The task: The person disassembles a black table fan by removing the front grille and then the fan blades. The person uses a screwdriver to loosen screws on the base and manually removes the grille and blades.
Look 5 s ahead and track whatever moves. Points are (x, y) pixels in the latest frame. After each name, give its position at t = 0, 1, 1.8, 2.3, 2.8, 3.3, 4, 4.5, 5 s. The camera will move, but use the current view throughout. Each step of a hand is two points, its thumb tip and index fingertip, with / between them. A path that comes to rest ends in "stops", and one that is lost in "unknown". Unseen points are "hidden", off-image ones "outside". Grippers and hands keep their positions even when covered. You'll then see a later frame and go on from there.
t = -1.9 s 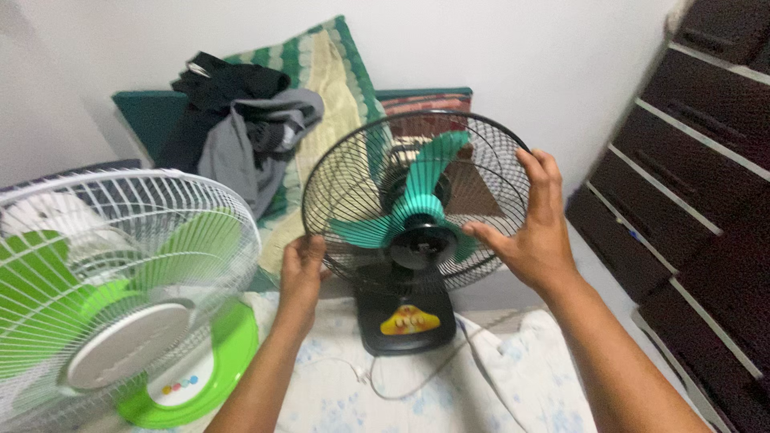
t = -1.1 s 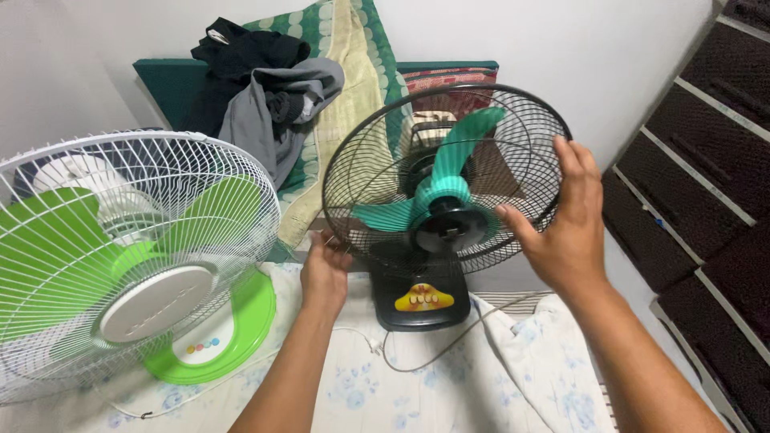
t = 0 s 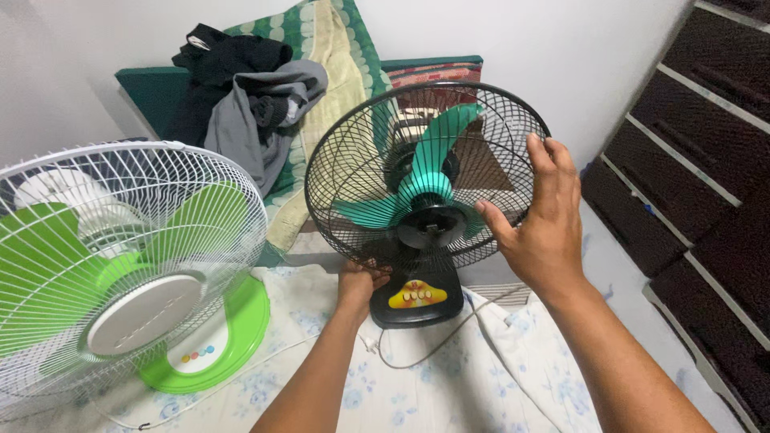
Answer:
black table fan with teal blades: (426, 200) (427, 203) (418, 198) (414, 200) (417, 203) (417, 201) (416, 214) stops
left hand: (379, 267)/(378, 248) (418, 191)/(386, 106) (401, 186)/(366, 91) (395, 190)/(361, 99) (411, 186)/(368, 106) (485, 164)/(426, 74) (464, 177)/(435, 100) (477, 166)/(451, 93) (296, 214)/(295, 203)
right hand: (478, 209)/(533, 138) (486, 217)/(532, 145) (495, 236)/(530, 168) (501, 239)/(525, 175) (508, 236)/(535, 171) (510, 237)/(528, 179) (556, 352)/(560, 345) unknown

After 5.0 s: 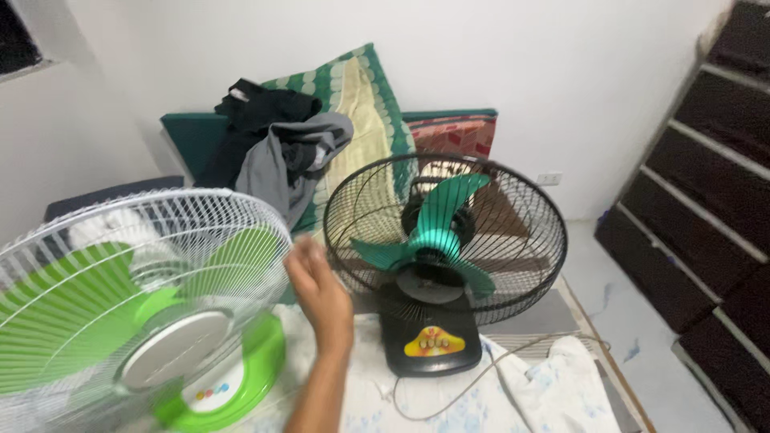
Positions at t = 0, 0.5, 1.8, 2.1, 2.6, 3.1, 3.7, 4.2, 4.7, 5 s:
yellow and black screwdriver: hidden (463, 359) (463, 336) (462, 332) (460, 333) (461, 334) (465, 341) (471, 336) (469, 327) (470, 336)
left hand: (319, 253)/(318, 243) (391, 307)/(395, 297) (389, 314)/(396, 299) (389, 315)/(394, 301) (383, 314)/(390, 301) (384, 310)/(389, 302) (386, 311)/(389, 302) (394, 320)/(393, 296) stops

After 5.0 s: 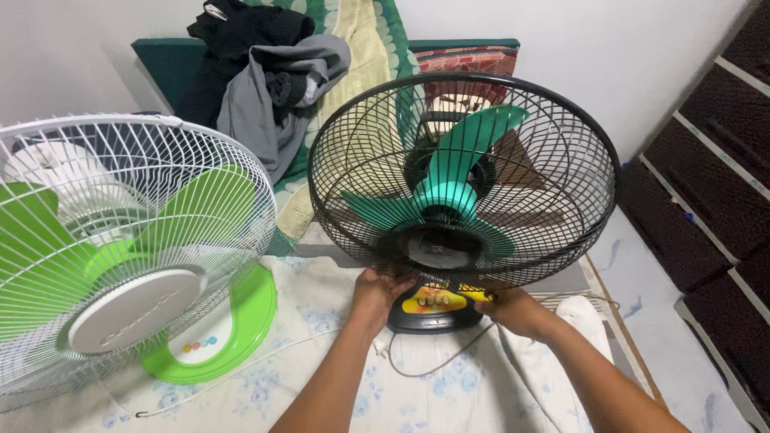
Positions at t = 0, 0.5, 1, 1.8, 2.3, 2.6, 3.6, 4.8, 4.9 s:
yellow and black screwdriver: (472, 292) (455, 298) (420, 322) (443, 305) (451, 298) (456, 296) (448, 299) stops
left hand: (394, 280)/(397, 253) (390, 271)/(392, 259) (392, 266)/(392, 252) (391, 264)/(395, 255) (386, 270)/(389, 253) (387, 267)/(391, 254) stops
right hand: (477, 305)/(474, 290) (471, 297)/(472, 300) (437, 349)/(434, 319) (448, 321)/(449, 301) (459, 311)/(460, 297) (462, 307)/(468, 300) (451, 312)/(451, 299) stops

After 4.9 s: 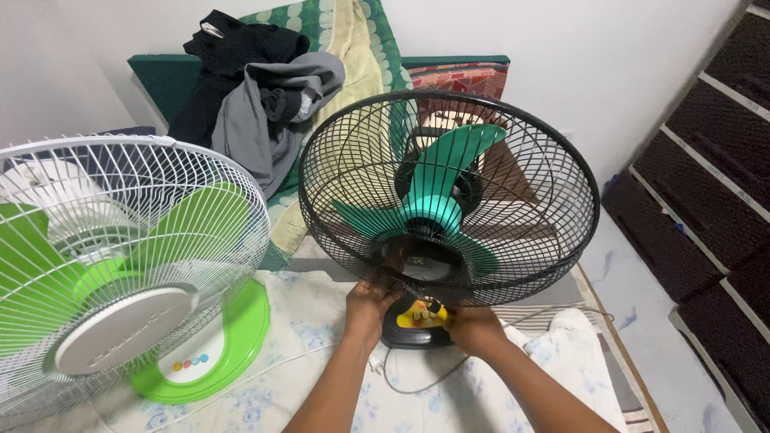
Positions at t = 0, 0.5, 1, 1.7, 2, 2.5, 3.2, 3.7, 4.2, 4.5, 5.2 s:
right hand: (445, 322)/(444, 313) (434, 315)/(439, 304) (435, 310)/(440, 299) (433, 311)/(434, 293) (436, 305)/(445, 295) (435, 308)/(440, 293) (429, 310)/(434, 288) (432, 308)/(436, 294) (424, 303)/(423, 286) (428, 307)/(428, 291) (431, 302)/(432, 283)

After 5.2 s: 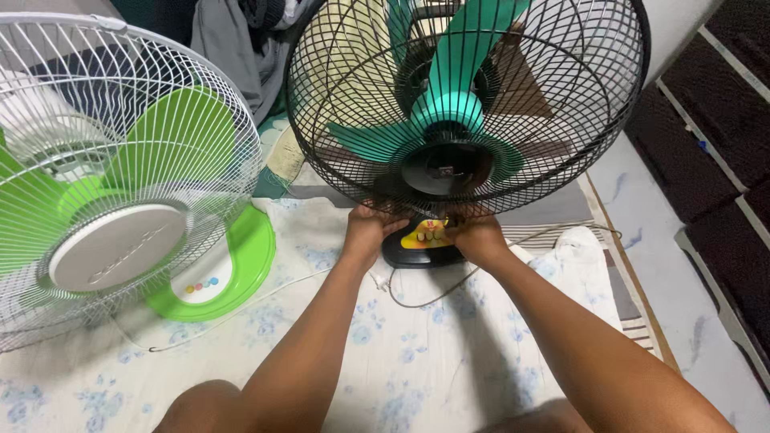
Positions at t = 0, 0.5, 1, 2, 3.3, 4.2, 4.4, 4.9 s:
yellow and black screwdriver: (446, 221) (431, 220) (433, 211) (423, 204) (425, 214) (422, 225) (421, 232) (448, 279)
left hand: (394, 205)/(401, 190) (393, 207)/(397, 184) (392, 198)/(391, 180) (385, 206)/(384, 185) (376, 213)/(379, 193) (381, 206)/(382, 188) (380, 205)/(383, 190) (377, 210)/(379, 195)
right hand: (436, 228)/(437, 209) (444, 227)/(439, 210) (438, 228)/(442, 212) (438, 227)/(443, 213) (428, 238)/(434, 224) (431, 247)/(430, 230) (434, 258)/(434, 239) (462, 292)/(457, 287)

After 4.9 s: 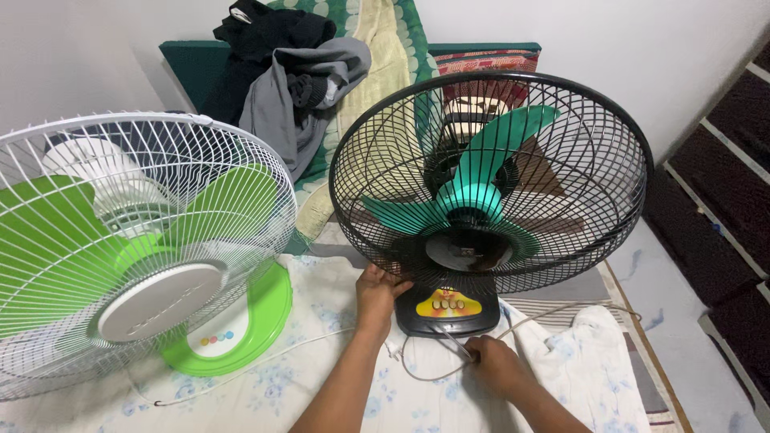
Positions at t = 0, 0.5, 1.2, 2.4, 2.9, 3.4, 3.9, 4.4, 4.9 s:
black table fan with teal blades: (472, 207) (471, 208) (474, 211) (476, 216) stops
yellow and black screwdriver: (466, 354) (483, 390) stops
left hand: (392, 271)/(395, 256) (395, 269)/(398, 252) (367, 174)/(351, 141) (458, 201)/(449, 94) (476, 182)/(456, 96) (468, 143)/(457, 76) (450, 109)/(449, 82) (448, 115)/(443, 98) (460, 97)/(450, 89)
right hand: (474, 362)/(468, 356) (463, 332)/(464, 324) (608, 185)/(652, 127) (487, 190)/(490, 88) (508, 109)/(507, 93) (491, 157)/(529, 76) (514, 106)/(522, 93) (517, 105)/(523, 92) (516, 93)/(512, 84)

